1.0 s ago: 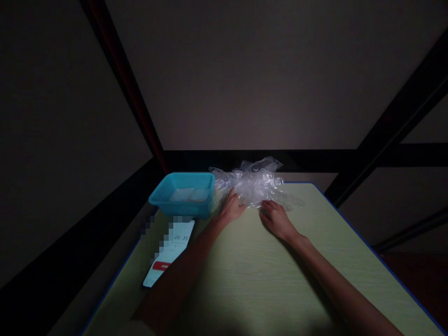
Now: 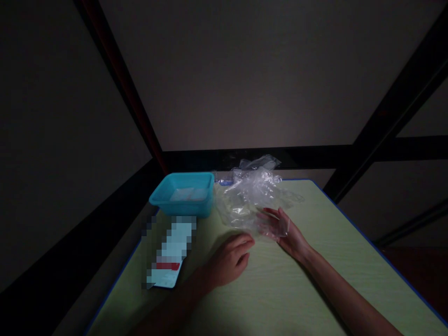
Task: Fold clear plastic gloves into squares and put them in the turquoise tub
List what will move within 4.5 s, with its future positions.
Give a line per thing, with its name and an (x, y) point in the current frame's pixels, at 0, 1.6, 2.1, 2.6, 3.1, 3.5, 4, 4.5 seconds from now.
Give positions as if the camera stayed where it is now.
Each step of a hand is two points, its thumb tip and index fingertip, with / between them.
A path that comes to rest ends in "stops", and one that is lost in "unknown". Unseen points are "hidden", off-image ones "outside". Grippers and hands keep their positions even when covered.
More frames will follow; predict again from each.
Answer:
clear plastic glove: (251, 215) (265, 249) (265, 250) (263, 266) (258, 254) (260, 262) (260, 276) (259, 277)
left hand: (246, 254)/(261, 246) (246, 249)/(243, 218) (243, 244)/(237, 231) (249, 254)/(247, 228) (235, 242)/(226, 217) (237, 250)/(244, 256) (229, 239)/(231, 231) (236, 241)/(236, 244)
right hand: (275, 208)/(262, 211) (265, 230)/(267, 228) (268, 228)/(269, 227) (270, 222)/(273, 220) (281, 215)/(286, 211) (256, 261)/(244, 240) (258, 313)/(234, 277) (260, 315)/(235, 280)

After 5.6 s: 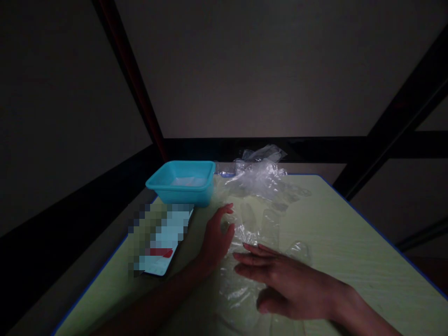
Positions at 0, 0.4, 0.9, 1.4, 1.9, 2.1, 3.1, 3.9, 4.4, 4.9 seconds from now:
clear plastic glove: (259, 271) (258, 269) (257, 269) (258, 265) (263, 270) (263, 270) (261, 261) (267, 281) (257, 265) (263, 272)
left hand: (229, 226)/(233, 213) (230, 227)/(238, 221) (246, 246)/(247, 225) (247, 244)/(245, 222) (268, 321)/(273, 287) (272, 332)/(281, 286) (259, 289)/(262, 273) outside/(280, 293) (241, 247)/(244, 229) (276, 332)/(281, 276)
right hand: (261, 318)/(232, 270) (249, 263)/(236, 254) (247, 254)/(243, 227) (249, 250)/(248, 221) (249, 249)/(234, 241) (246, 255)/(235, 240) (289, 252)/(280, 237) (288, 236)/(281, 235) (284, 255)/(268, 234) (287, 250)/(279, 243)

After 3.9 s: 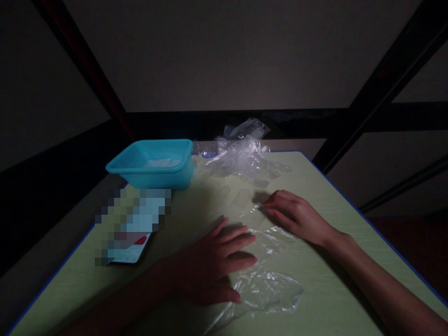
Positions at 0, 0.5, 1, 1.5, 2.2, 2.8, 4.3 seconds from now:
clear plastic glove: (245, 254) (237, 241) (242, 246) (248, 252) (248, 240) (246, 237) (242, 233)
left hand: (245, 305)/(257, 262) (221, 225)/(225, 208) (252, 296)/(259, 247) (228, 242)/(229, 214) (238, 267)/(249, 235) (239, 264)/(249, 234) (216, 263)/(228, 231)
right hand: (267, 210)/(260, 211) (262, 228)/(248, 210) (264, 224)/(257, 218) (262, 232)/(253, 203) (271, 315)/(246, 288) (261, 275)/(252, 284) (252, 220)/(256, 215)

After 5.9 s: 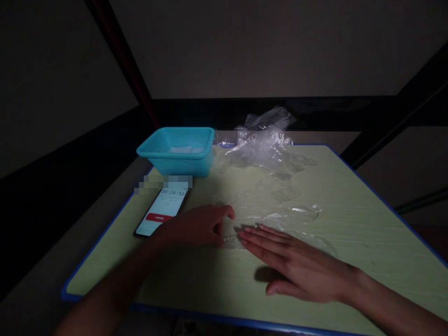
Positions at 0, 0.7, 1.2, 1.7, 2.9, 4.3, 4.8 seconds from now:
clear plastic glove: (265, 222) (265, 222) (264, 222) (265, 221) (266, 227) (269, 233) (267, 233)
left hand: (222, 244)/(233, 223) (214, 248)/(217, 235) (271, 278)/(272, 261) (267, 307)/(282, 254) (242, 248)/(248, 211) (262, 231)/(263, 213) (261, 232)/(257, 207)
right hand: (264, 297)/(241, 244) (266, 310)/(237, 251) (276, 272)/(262, 212) (277, 279)/(261, 214) (287, 222)/(275, 200) (271, 184)/(272, 188) (278, 194)/(276, 200)

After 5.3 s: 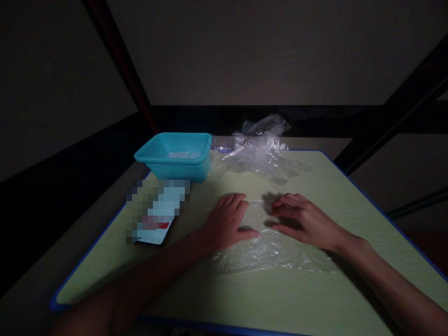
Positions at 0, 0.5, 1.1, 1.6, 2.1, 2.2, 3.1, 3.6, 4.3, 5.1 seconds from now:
clear plastic glove: (265, 237) (264, 237) (266, 238) (265, 239) (265, 238) (265, 238) (265, 239) (265, 239) (266, 240) (259, 246)
left hand: (259, 237)/(250, 211) (258, 231)/(254, 212) (256, 228)/(254, 213) (262, 249)/(269, 232) (261, 251)/(267, 230) (261, 250)/(267, 230) (252, 226)/(254, 208) (251, 227)/(252, 211) (248, 226)/(252, 206) (237, 215)/(246, 200)
right hand: (271, 226)/(269, 220) (264, 231)/(256, 207) (282, 228)/(279, 228) (279, 221)/(280, 228) (277, 225)/(276, 229) (278, 224)/(277, 229) (264, 228)/(255, 203) (260, 231)/(254, 208) (284, 210)/(275, 197) (288, 212)/(277, 202)

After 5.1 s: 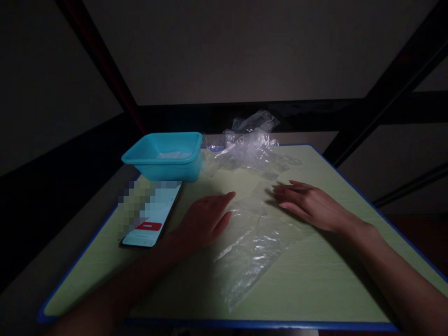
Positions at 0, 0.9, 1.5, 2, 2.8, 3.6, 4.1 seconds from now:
clear plastic glove: (252, 241) (253, 249) (248, 250) (248, 250) (247, 255) (250, 244) (252, 243)
left hand: (229, 212)/(238, 197) (242, 255)/(256, 215) (241, 238)/(252, 212) (246, 239)/(254, 220) (228, 233)/(238, 215) (215, 302)/(232, 226) (228, 249)/(239, 236)
right hand: (278, 206)/(269, 197) (274, 208)/(266, 198) (274, 212)/(266, 205) (266, 236)/(255, 226) (285, 281)/(259, 227) (297, 286)/(267, 266) (288, 293)/(269, 260)

